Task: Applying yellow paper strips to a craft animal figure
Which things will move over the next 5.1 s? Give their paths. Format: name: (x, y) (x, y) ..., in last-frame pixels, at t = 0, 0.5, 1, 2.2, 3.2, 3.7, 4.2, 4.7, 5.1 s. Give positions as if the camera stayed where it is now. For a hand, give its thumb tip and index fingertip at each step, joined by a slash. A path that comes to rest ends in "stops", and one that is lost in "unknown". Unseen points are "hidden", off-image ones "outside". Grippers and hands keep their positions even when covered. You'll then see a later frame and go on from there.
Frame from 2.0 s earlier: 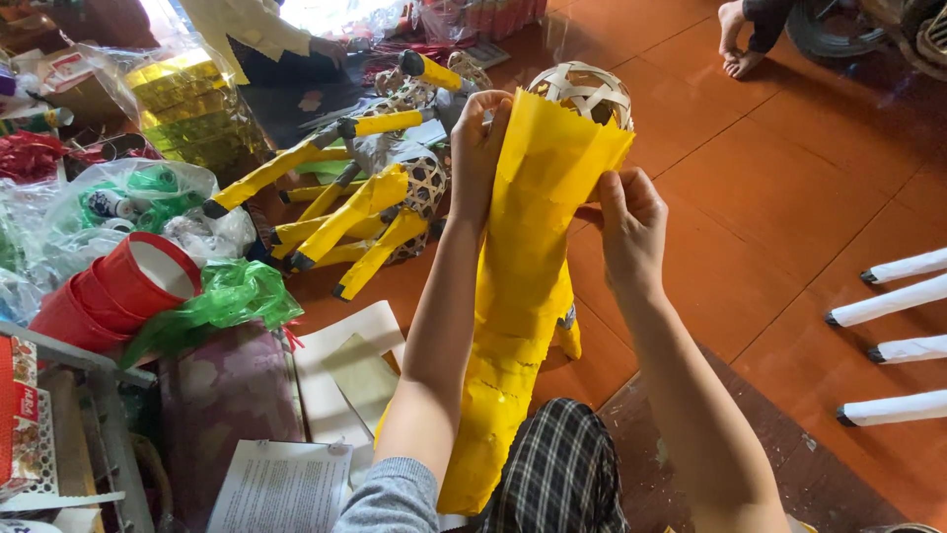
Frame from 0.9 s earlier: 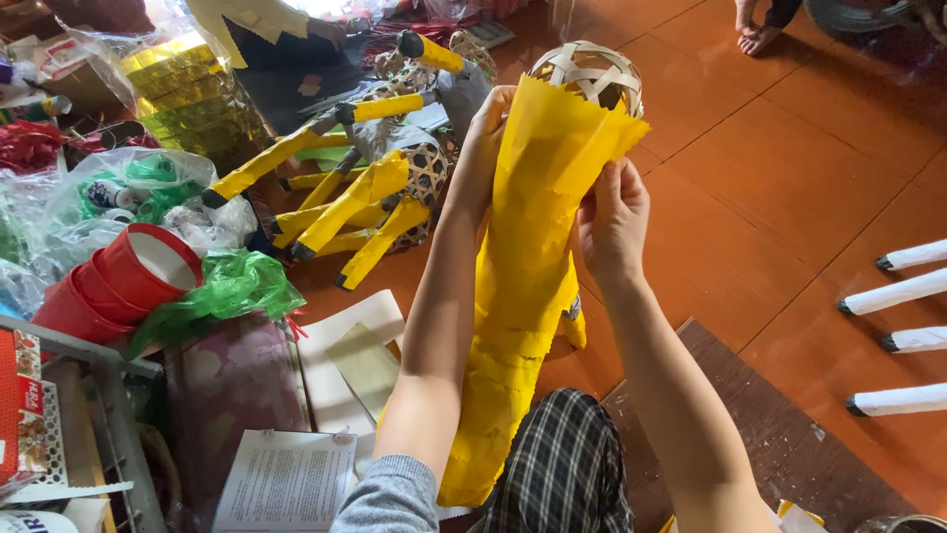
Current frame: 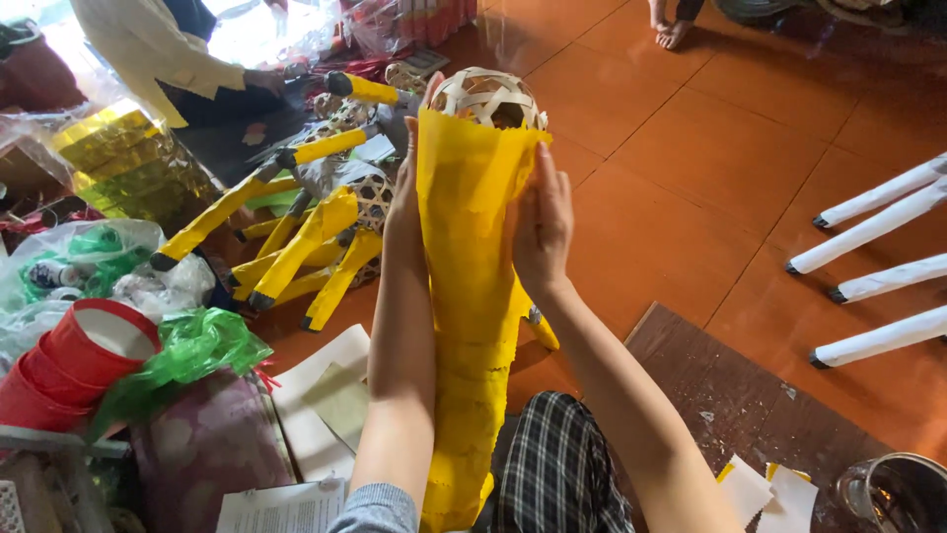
yellow paper-covered woven animal figure: (473, 311) (461, 311) (465, 308) (429, 293) (846, 274) (860, 278) (849, 319) stops
thin glue brush: hidden hidden hidden (867, 512) (867, 512) (867, 512) (878, 526) outside (822, 521)
left hand: (395, 112)/(419, 69) (358, 129)/(362, 90) (350, 107)/(337, 74) (494, 290)/(472, 281) (694, 354)/(701, 308) (700, 339)/(705, 290) (654, 408)/(645, 376) outside/(662, 493) (670, 518)/(660, 505)
right hand: (536, 187)/(548, 144) (517, 191)/(541, 142) (512, 190)/(537, 137) (701, 530)/outside (778, 364)/(796, 377) (780, 363)/(805, 359) (834, 488)/(845, 488) outside outside

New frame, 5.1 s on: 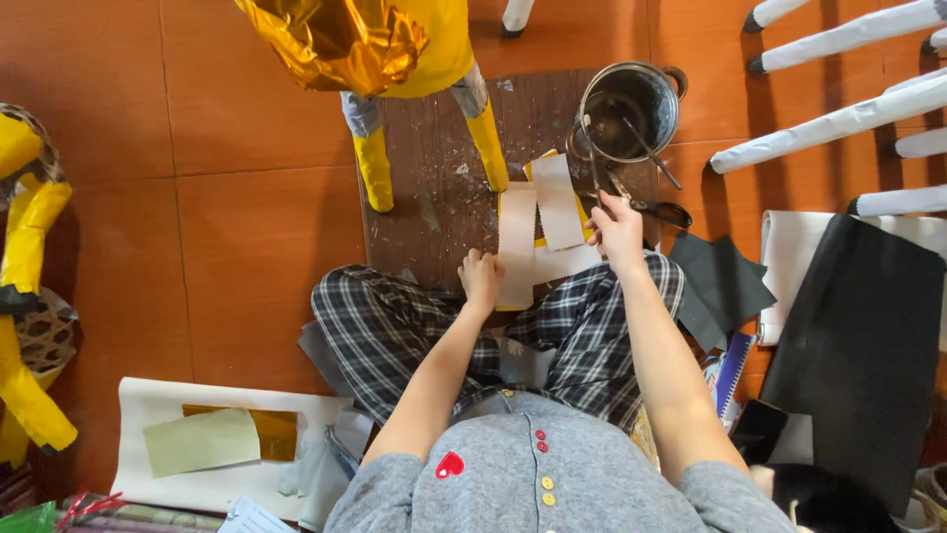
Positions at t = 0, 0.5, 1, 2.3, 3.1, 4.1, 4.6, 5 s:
yellow paper strip with white back: (516, 244) (512, 237) (489, 238) (453, 226) (454, 220) (466, 227) (434, 247) hidden
thin glue brush: (595, 170) (593, 175) (579, 177) (460, 243) (494, 295) (558, 281) (642, 264) (642, 264)
left hand: (503, 268)/(491, 266) (503, 275)/(492, 272) (471, 271)/(470, 260) (456, 261)/(447, 260) (455, 256)/(458, 260) (455, 231)/(463, 230) (404, 244)/(392, 227) unknown
right hand: (595, 209)/(601, 190) (602, 208)/(594, 198) (580, 221)/(582, 209) (457, 262)/(479, 260) (512, 332)/(502, 315) (511, 224)/(514, 220) (482, 244)/(476, 251) unknown

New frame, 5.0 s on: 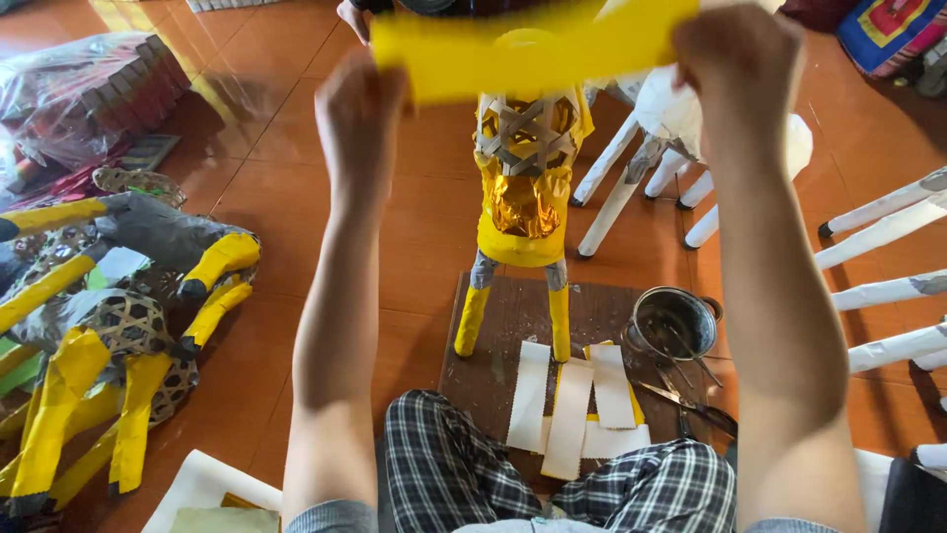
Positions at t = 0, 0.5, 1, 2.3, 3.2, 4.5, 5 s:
yellow paper-covered woven animal figure: (524, 192) (524, 192) (524, 192) (524, 192) (555, 175) (549, 183) (556, 176)
left hand: (401, 86)/(406, 99) (437, 93)/(461, 73) (484, 97)/(501, 91) (465, 156)/(455, 117) (513, 285)/(504, 258) (505, 295)/(492, 263) (478, 156)/(475, 120)
right hand: (686, 58)/(682, 56) (610, 70)/(592, 67) (590, 101)/(568, 93) (593, 133)/(592, 98) (591, 40)/(598, 72) (569, 292)/(579, 267) (653, 142)/(655, 105)

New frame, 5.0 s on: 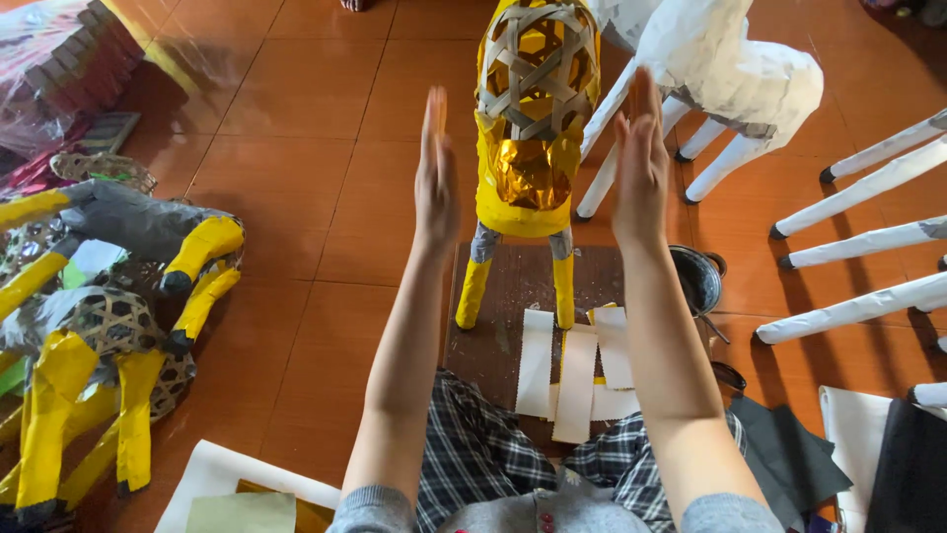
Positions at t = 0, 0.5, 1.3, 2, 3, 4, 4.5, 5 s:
yellow paper strip with white back: (536, 363) (536, 363) (536, 363) (518, 345) (514, 346) stops
thin glue brush: (681, 315) (681, 315) (681, 315) (670, 284) (632, 295) (518, 349) (524, 405) (517, 339)
left hand: (441, 141)/(436, 96) (448, 97)/(460, 54) (523, 384)/(520, 374) (515, 388)/(499, 377) (510, 373)/(507, 370) (507, 384)/(509, 380) (498, 377)/(498, 384) (501, 371)/(499, 374)
right hand: (640, 117)/(642, 71) (630, 161)/(622, 111) (609, 357)/(608, 353) (685, 310)/(686, 315) (637, 330)/(638, 319) (534, 379)/(526, 356) (543, 441)/(538, 431) (532, 367)/(524, 353)

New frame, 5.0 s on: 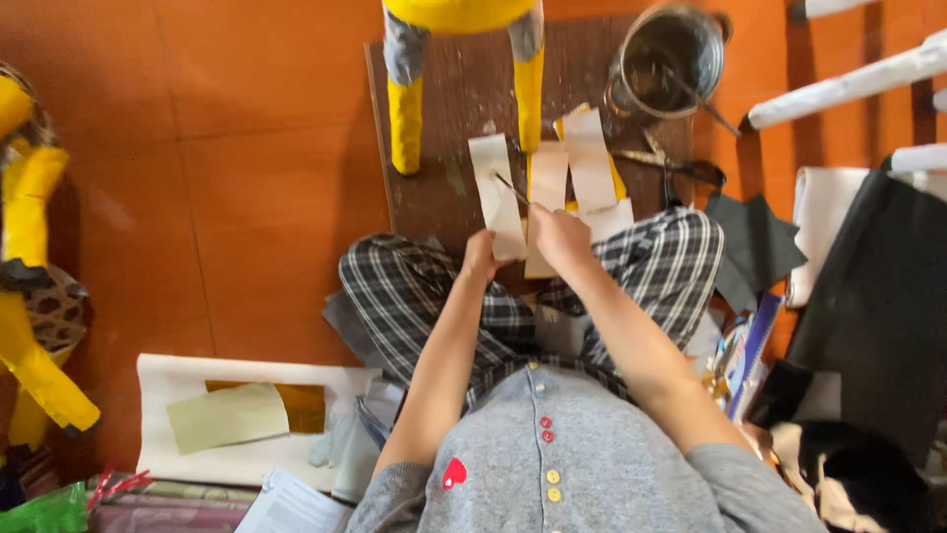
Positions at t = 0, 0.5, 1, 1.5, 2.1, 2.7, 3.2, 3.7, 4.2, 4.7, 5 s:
yellow paper strip with white back: (497, 195) (506, 195) (510, 186) (538, 199) (551, 136) hidden outside outside outside outside outside
thin glue brush: (516, 192) (533, 171) (587, 190) (633, 166) (692, 136) stops
left hand: (496, 228)/(492, 228) (503, 241)/(491, 220) (514, 232)/(514, 223) (520, 201)/(522, 196) (390, 177)/(381, 164) unknown
right hand: (543, 227)/(528, 210) (552, 198)/(543, 190) (607, 213)/(598, 189) (631, 146)/(619, 132) (806, 66)/(831, 40) unknown

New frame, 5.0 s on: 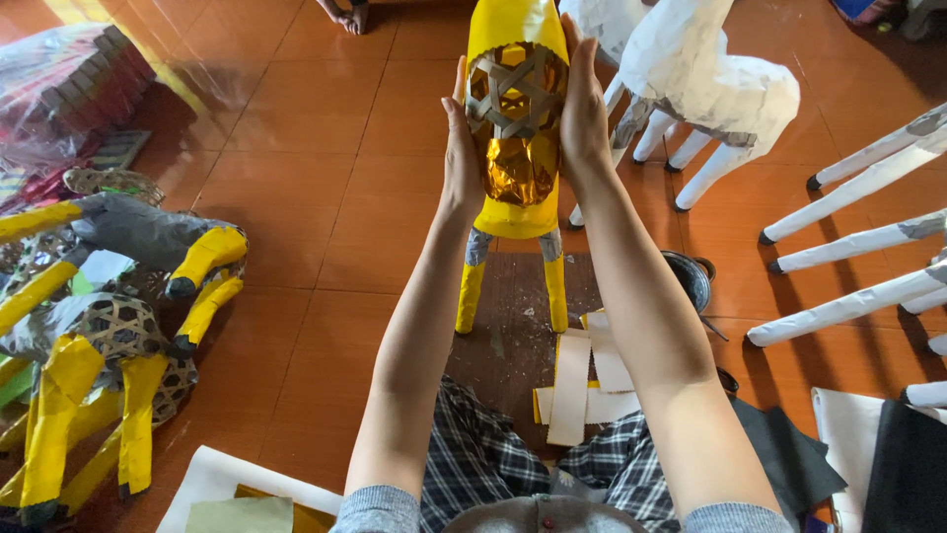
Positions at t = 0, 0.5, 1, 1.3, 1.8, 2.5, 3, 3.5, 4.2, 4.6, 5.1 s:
yellow paper strip with white back: (516, 25) (508, 34) (500, 42) stops
yellow paper strip with white back: (570, 388) (570, 388) (563, 395) (563, 386) (543, 402) (533, 396) (530, 392) (534, 387) (533, 393) (507, 370) (507, 321)
thin glue brush: (670, 331) (670, 331) (670, 331) (670, 331) (644, 312) (616, 333) (619, 327) (619, 322) (611, 329) (610, 321) (612, 332)
left hand: (443, 100)/(464, 65) (396, 246)/(416, 224) (525, 407)/(531, 406) (539, 404)/(544, 426) (525, 421)/(523, 414) (498, 420)/(509, 402) (504, 409)/(512, 400) (510, 405)/(510, 395) (509, 410)/(513, 393) (483, 389)/(494, 372) (496, 331)/(500, 306)
right hand: (591, 45)/(567, 13) (598, 240)/(599, 225) (555, 437)/(557, 430) (532, 432)/(535, 434) (641, 326)/(654, 325) (621, 354)/(626, 349) (633, 355)/(629, 349) (620, 349)/(625, 350) (614, 354)/(611, 351) stops

